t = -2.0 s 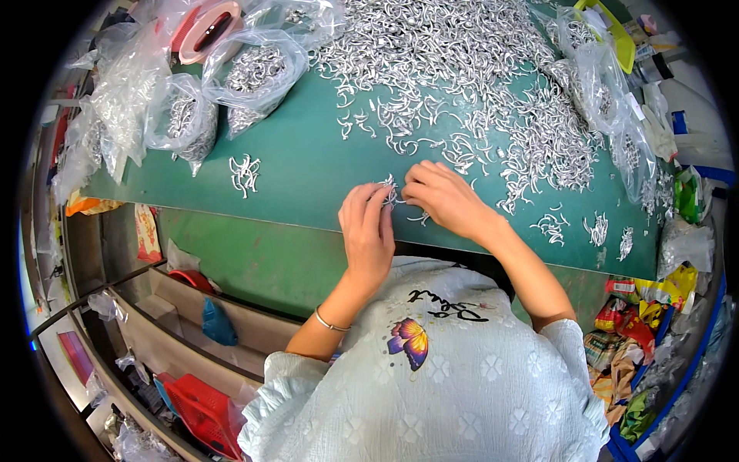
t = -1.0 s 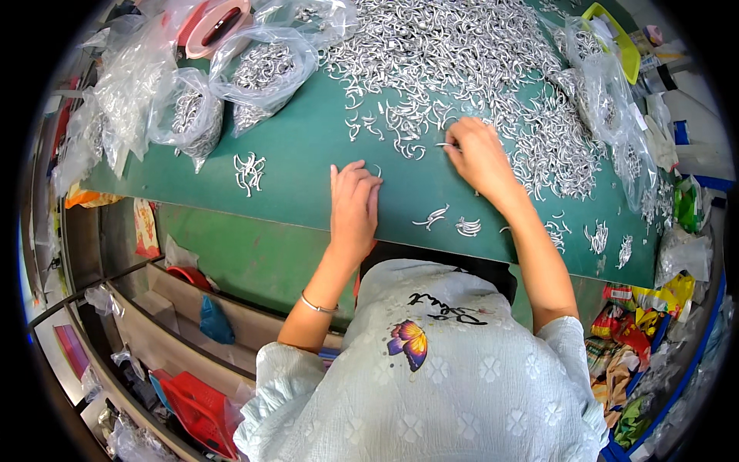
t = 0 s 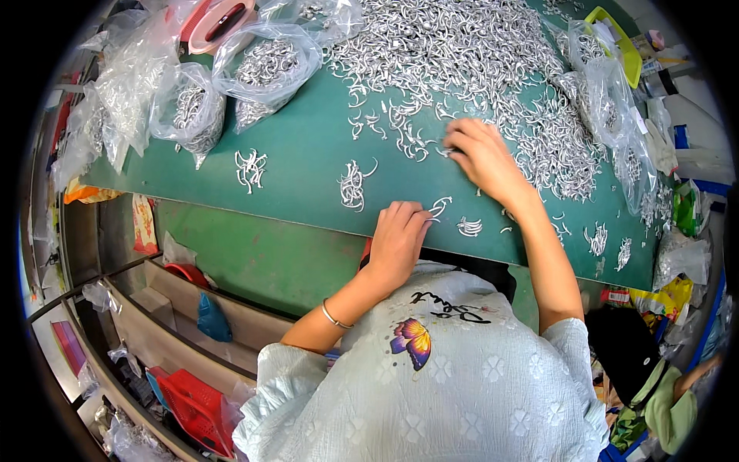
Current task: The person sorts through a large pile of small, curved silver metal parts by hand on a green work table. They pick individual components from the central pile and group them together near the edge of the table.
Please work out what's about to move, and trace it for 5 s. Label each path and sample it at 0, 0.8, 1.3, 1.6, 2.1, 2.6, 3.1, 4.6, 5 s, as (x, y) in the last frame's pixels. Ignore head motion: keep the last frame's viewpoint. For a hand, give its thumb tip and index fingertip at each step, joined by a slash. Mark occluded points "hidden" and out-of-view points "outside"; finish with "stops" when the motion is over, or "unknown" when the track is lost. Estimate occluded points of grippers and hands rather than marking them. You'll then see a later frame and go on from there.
left hand: (428, 226)/(430, 214) (414, 213)/(417, 192) (442, 221)/(449, 204) (409, 175)/(408, 152) (419, 182)/(427, 164) (442, 199)/(444, 191) (429, 199)/(432, 188) (397, 189)/(398, 179) (423, 194)/(429, 177)
right hand: (454, 155)/(450, 142) (445, 214)/(442, 196) (450, 167)/(450, 152) (477, 155)/(473, 146) (455, 170)/(458, 165) (453, 144)/(460, 139) (462, 175)/(461, 166) (453, 183)/(451, 169) (462, 198)/(465, 190)

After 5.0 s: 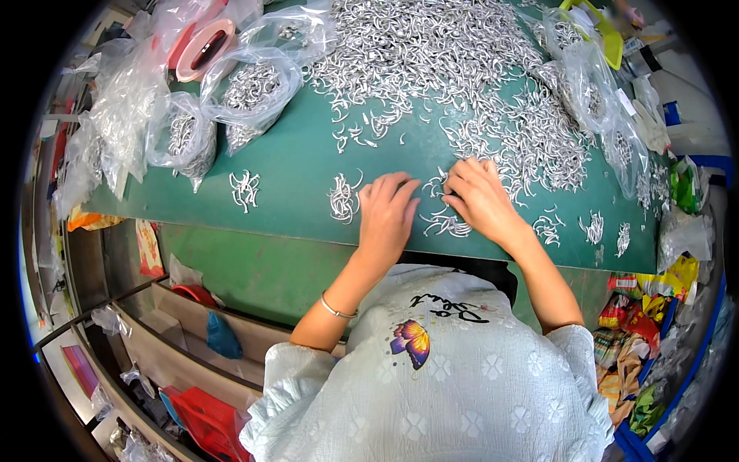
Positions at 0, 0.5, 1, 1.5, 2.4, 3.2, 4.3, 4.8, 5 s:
handful of curved silver metal parts: hidden hidden hidden (454, 70) (457, 64) (459, 99) (491, 118) (477, 136) (477, 136)
left hand: (412, 200)/(416, 182) (458, 241)/(459, 217) (432, 189)/(440, 177) (431, 101)/(421, 57) (427, 101)/(423, 60) (424, 131)/(439, 96) (411, 82)/(414, 64) (419, 125)/(428, 88) (422, 157)/(443, 118)
right hand: (451, 200)/(453, 192) (449, 185)/(446, 169) (484, 164)/(483, 153) (448, 102)/(463, 67) (447, 96)/(466, 67) (438, 134)/(450, 92) (496, 95)/(484, 96) (477, 149)/(482, 110) (452, 182)/(454, 127)

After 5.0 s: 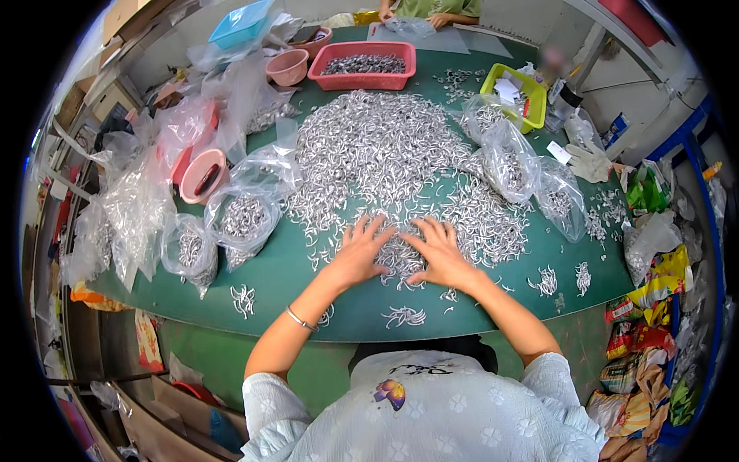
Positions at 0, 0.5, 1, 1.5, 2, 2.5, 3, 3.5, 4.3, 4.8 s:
small silver metal piece: hidden hidden (495, 265) (599, 245) (618, 211) (615, 212) hidden hidden hidden hidden
left hand: (382, 265)/(393, 230) (371, 251)/(380, 239) (370, 240)/(378, 236) (365, 253)/(371, 245) (369, 275)/(362, 259) (364, 318)/(351, 307) (362, 317)/(355, 310) (367, 316)/(362, 307) (353, 323)/(352, 309) (355, 322)/(356, 309)
right hand: (410, 281)/(404, 235) (425, 257)/(425, 250) (495, 273)/(496, 266) (595, 250)/(597, 245) (614, 218)/(621, 210) (614, 212)/(613, 215) (611, 209)/(614, 210) (608, 209)/(604, 209) (604, 223)/(607, 221) (616, 201)/(615, 205)

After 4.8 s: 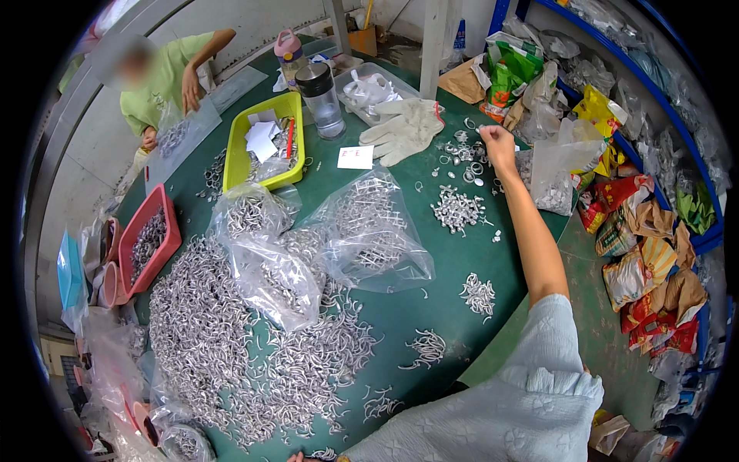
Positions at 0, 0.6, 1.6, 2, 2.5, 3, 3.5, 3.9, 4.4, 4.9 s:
left hand: (308, 457)/(297, 453) (304, 454)/(296, 451) (311, 458)/(309, 449) (304, 455)/(303, 448) (314, 451)/(310, 444) (257, 350)/(215, 319) (256, 359)/(215, 328) (254, 360)/(212, 324) stops
right hand: (479, 129)/(482, 133) (468, 128)/(475, 125) (478, 166)/(481, 160) (494, 254)/(496, 248) (433, 290)/(435, 282) (257, 342)/(232, 302) (251, 334)/(230, 294) (254, 331)/(235, 298) (259, 342)/(240, 307) (267, 346)/(246, 316)

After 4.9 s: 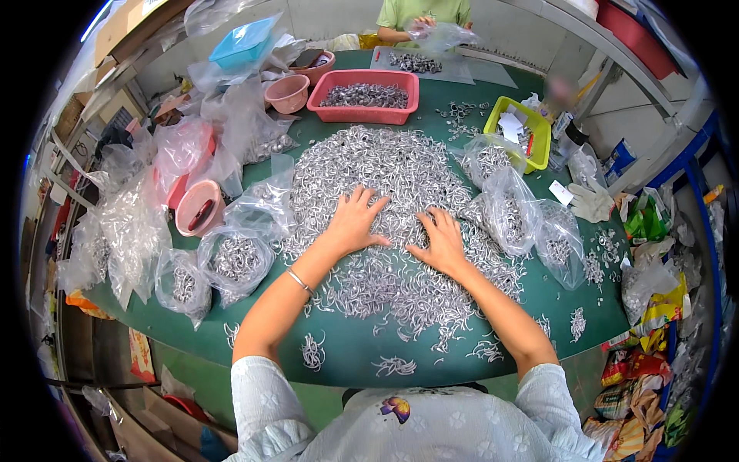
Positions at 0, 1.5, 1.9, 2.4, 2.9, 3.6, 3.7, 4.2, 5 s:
small silver metal piece: hidden (433, 221) (442, 209) (448, 226) (475, 263) hidden hidden hidden hidden
left hand: (384, 246)/(387, 197) (385, 242)/(384, 202) (386, 240)/(385, 202) (388, 240)/(386, 201) (375, 239)/(376, 201) (372, 240)/(369, 201) (377, 245)/(374, 204) (377, 250)/(386, 212) (380, 245)/(390, 203)
right hand: (409, 249)/(419, 214) (432, 228)/(429, 226) (440, 213)/(441, 217) (449, 227)/(447, 226) (477, 269)/(478, 262) (605, 285)/(605, 284) (579, 271)/(580, 267) (423, 269)/(427, 230) (437, 294)/(430, 289)

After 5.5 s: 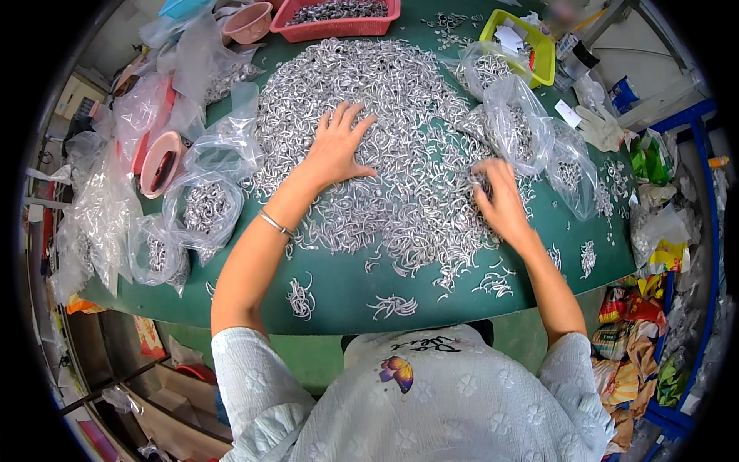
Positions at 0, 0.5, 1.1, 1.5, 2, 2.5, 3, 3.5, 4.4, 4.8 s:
left hand: (366, 171)/(375, 117) (364, 168)/(375, 131) (374, 154)/(374, 124) (371, 168)/(374, 140) (373, 176)/(370, 142) (375, 191)/(371, 152) (368, 221)/(373, 196) (363, 229)/(371, 214) (347, 201)/(353, 183) (340, 193)/(341, 187)
right hand: (477, 188)/(474, 171) (427, 219)/(417, 185) (414, 225)/(406, 202) (398, 158)/(402, 122) (383, 184)/(377, 147) (376, 185)/(374, 148) (395, 210)/(391, 185) (421, 215)/(414, 201) (426, 197)/(423, 187) (376, 177)/(372, 173)

